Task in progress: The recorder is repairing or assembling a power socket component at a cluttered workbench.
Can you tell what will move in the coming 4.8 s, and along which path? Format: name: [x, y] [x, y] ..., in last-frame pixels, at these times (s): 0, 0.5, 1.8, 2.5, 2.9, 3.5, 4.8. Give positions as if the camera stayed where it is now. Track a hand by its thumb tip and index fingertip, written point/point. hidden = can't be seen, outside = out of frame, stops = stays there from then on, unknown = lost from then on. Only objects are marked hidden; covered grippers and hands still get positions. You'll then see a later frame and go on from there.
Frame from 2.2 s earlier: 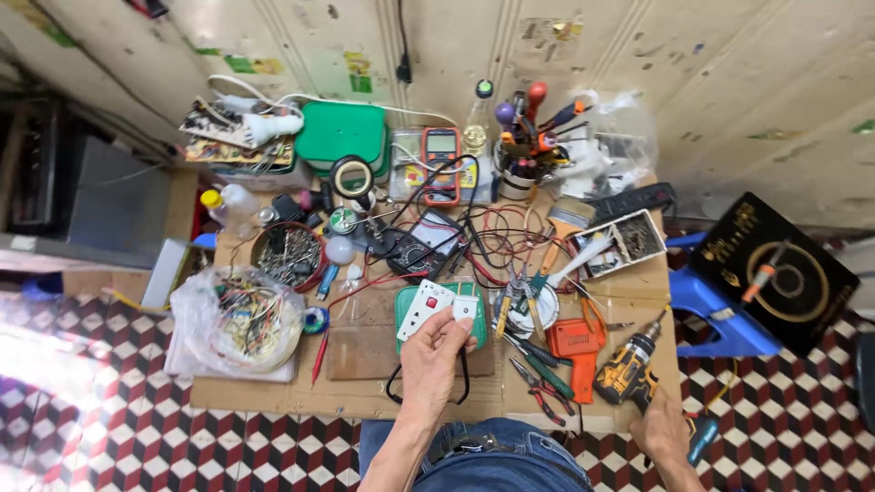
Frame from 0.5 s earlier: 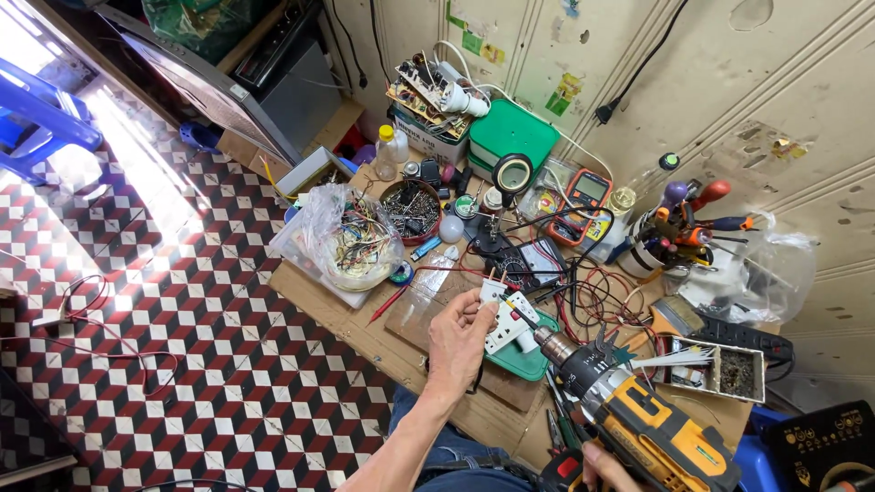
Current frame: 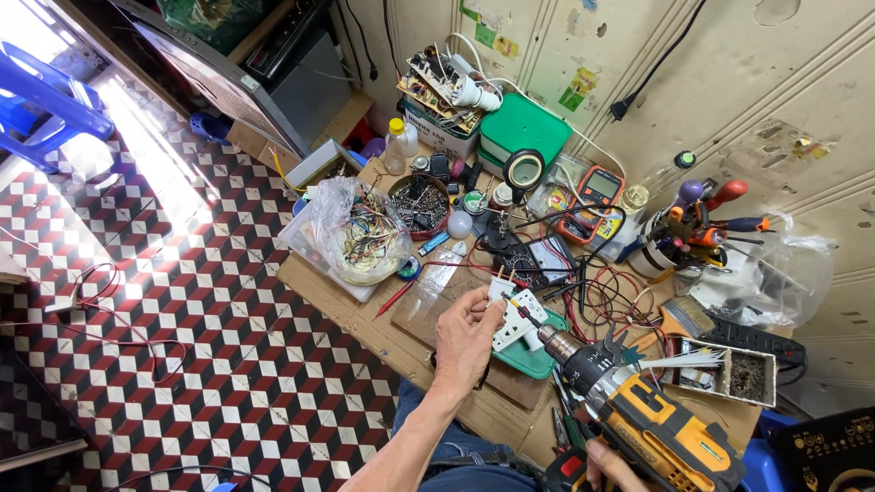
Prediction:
yellow and black cordless drill: hidden [646, 419] [619, 415] [603, 418] [599, 427] outside [693, 484]
white plug on black cord: [500, 291] [503, 299] [496, 311] [491, 321] [488, 327] [497, 324] [542, 339]
black and green screwdriver: [637, 409] [637, 409] [637, 409] [637, 409] [637, 409] [637, 409] [583, 406]
left hand: [502, 304]/[499, 291] [503, 310]/[497, 297] [496, 322]/[493, 305] [491, 332]/[488, 320] [490, 338]/[491, 322] [498, 337]/[499, 327] [542, 351]/[544, 338]

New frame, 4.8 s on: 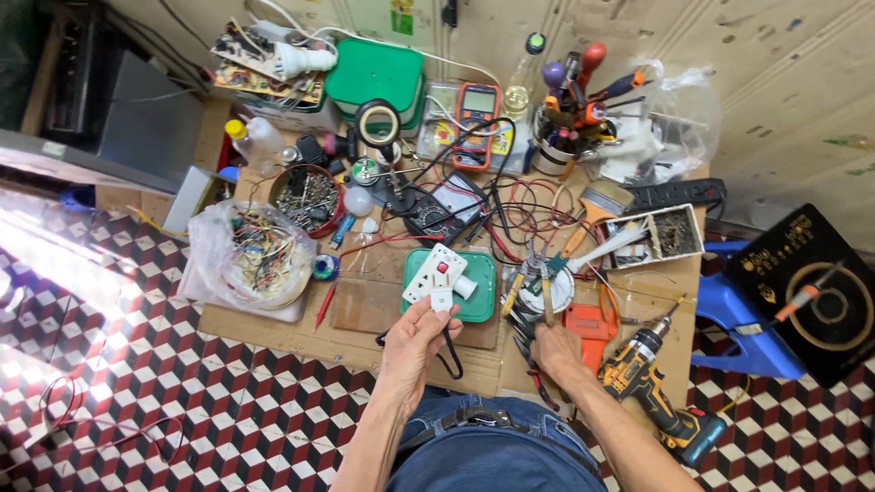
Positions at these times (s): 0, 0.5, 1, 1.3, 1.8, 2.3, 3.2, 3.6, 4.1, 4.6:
black and green screwdriver: [530, 325] [506, 342] [496, 341] [489, 334] [488, 335] [486, 332] [482, 327] [481, 326] [483, 326] [494, 327]
right hand: [541, 343]/[543, 339] [509, 367]/[507, 336] [498, 363]/[486, 330] [500, 365]/[481, 333] [490, 369]/[471, 338] [483, 362]/[469, 329] [482, 358]/[467, 328] [484, 358]/[471, 326] [478, 349]/[466, 323] [479, 339]/[474, 319]

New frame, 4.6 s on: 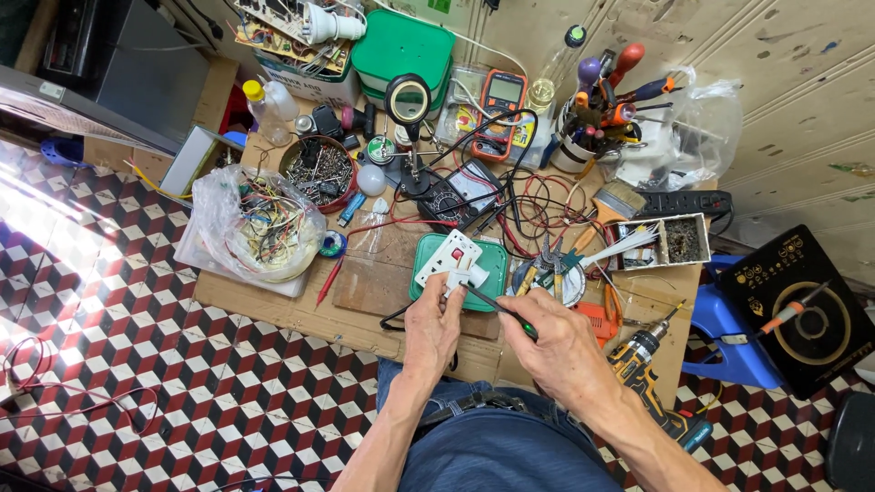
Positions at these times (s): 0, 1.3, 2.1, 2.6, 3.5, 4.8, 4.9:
white socket box with red switch: [450, 260] [450, 260] [470, 238] [473, 220] [538, 180] [445, 253] [451, 233]
white plug on black cord: [457, 279] [616, 242] [727, 231] [739, 199] [702, 196] [688, 204] [688, 204]
black and green screwdriver: [509, 314] hidden [477, 361] stops
left hand: [461, 290]/[457, 277] [518, 343]/[520, 303] [475, 271]/[447, 233] [493, 245]/[465, 231] [544, 186]/[530, 187] [443, 265]/[448, 263] [447, 247]/[455, 242]
right hand: [506, 321]/[502, 301] [572, 261]/[582, 231] [710, 236]/[719, 229] [734, 203]/[742, 199] [710, 203]/[694, 193] [615, 301]/[606, 300] [577, 306]/[580, 309]

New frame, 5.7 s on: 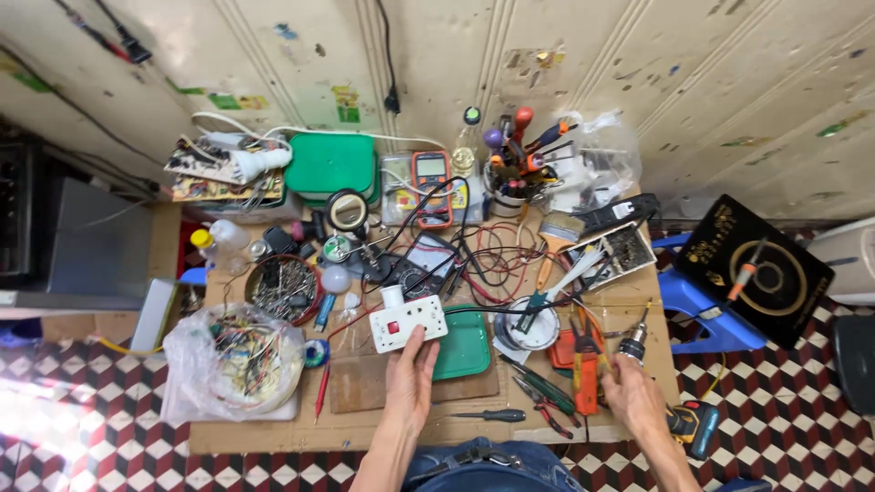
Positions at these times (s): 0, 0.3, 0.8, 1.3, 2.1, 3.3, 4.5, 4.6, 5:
white socket box with red switch: [407, 323] [419, 347] [427, 358] [426, 356] [420, 352] [440, 347] [427, 347] [427, 348] [430, 355]
left hand: [417, 333]/[415, 322] [431, 355]/[425, 345] [404, 385]/[410, 392] [417, 376]/[400, 354] [381, 372]/[389, 371] [324, 359]/[329, 356] [402, 377]/[400, 374] [410, 383]/[412, 383] [428, 372]/[424, 366]
right hand: [605, 371]/[610, 359] [586, 350]/[592, 328] [468, 373]/[466, 350] [457, 383]/[455, 356] [446, 374]/[426, 321] [451, 364]/[452, 353] [449, 370]/[448, 323] [448, 376]/[443, 325] [454, 375]/[446, 332]

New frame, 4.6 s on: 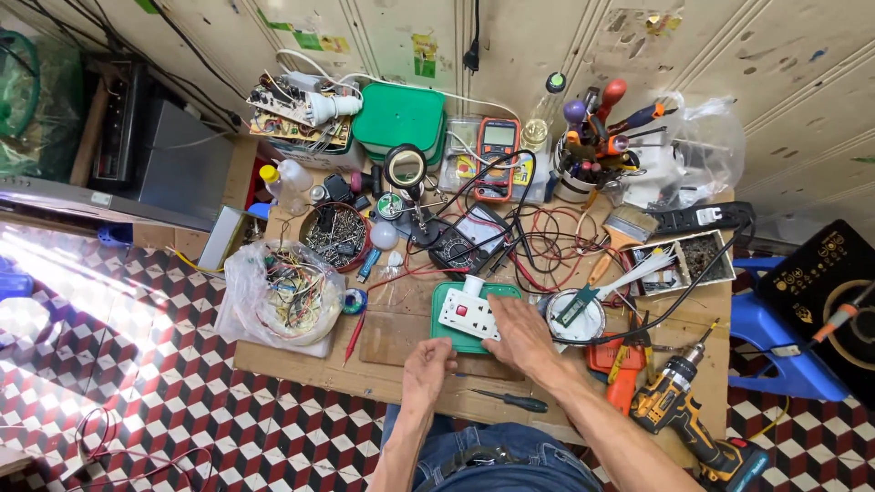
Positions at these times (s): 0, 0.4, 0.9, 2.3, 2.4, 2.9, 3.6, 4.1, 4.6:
left hand: [446, 342]/[448, 343] [467, 336]/[464, 330] [482, 343]/[456, 318] [298, 175]/[276, 158] [299, 150]/[268, 122] [308, 128]/[288, 84] [310, 111]/[291, 67] [309, 106]/[286, 62] [313, 112]/[271, 41]
right hand: [485, 345]/[492, 295] [492, 345]/[493, 300] [489, 346]/[502, 298] [510, 289]/[537, 249] [517, 281]/[546, 246] [514, 267]/[543, 241] [487, 243]/[513, 214] [486, 246]/[514, 219] [485, 253]/[511, 225]

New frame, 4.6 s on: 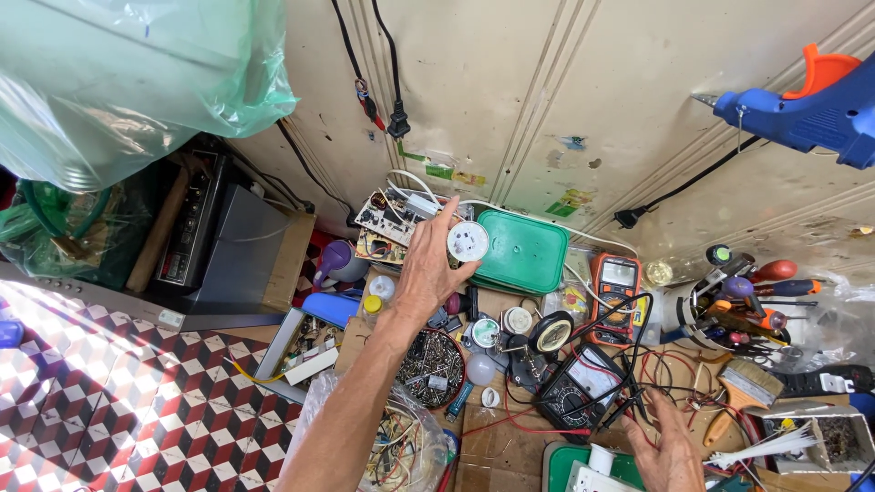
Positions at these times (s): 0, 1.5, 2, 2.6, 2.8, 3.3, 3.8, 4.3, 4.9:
white bulb in corded lamp holder: [466, 242] [401, 198] [382, 177] [378, 194] [371, 202] [377, 213] [397, 222] [399, 228] [408, 232]
left hand: [475, 265]/[453, 196] [406, 177]/[381, 155] [370, 157]/[381, 143] [363, 173]/[380, 161] [377, 187]/[378, 171] [391, 202]/[382, 184] [415, 211]/[406, 196] [417, 217]/[408, 201] [427, 220]/[418, 204]
right hand: [626, 421]/[654, 389] [585, 274]/[587, 266] [600, 269]/[603, 273] [577, 269]/[583, 256] [579, 271]/[585, 264] [587, 265]/[589, 264] [571, 263]/[574, 252] [558, 272]/[560, 272] [555, 271]/[560, 272]

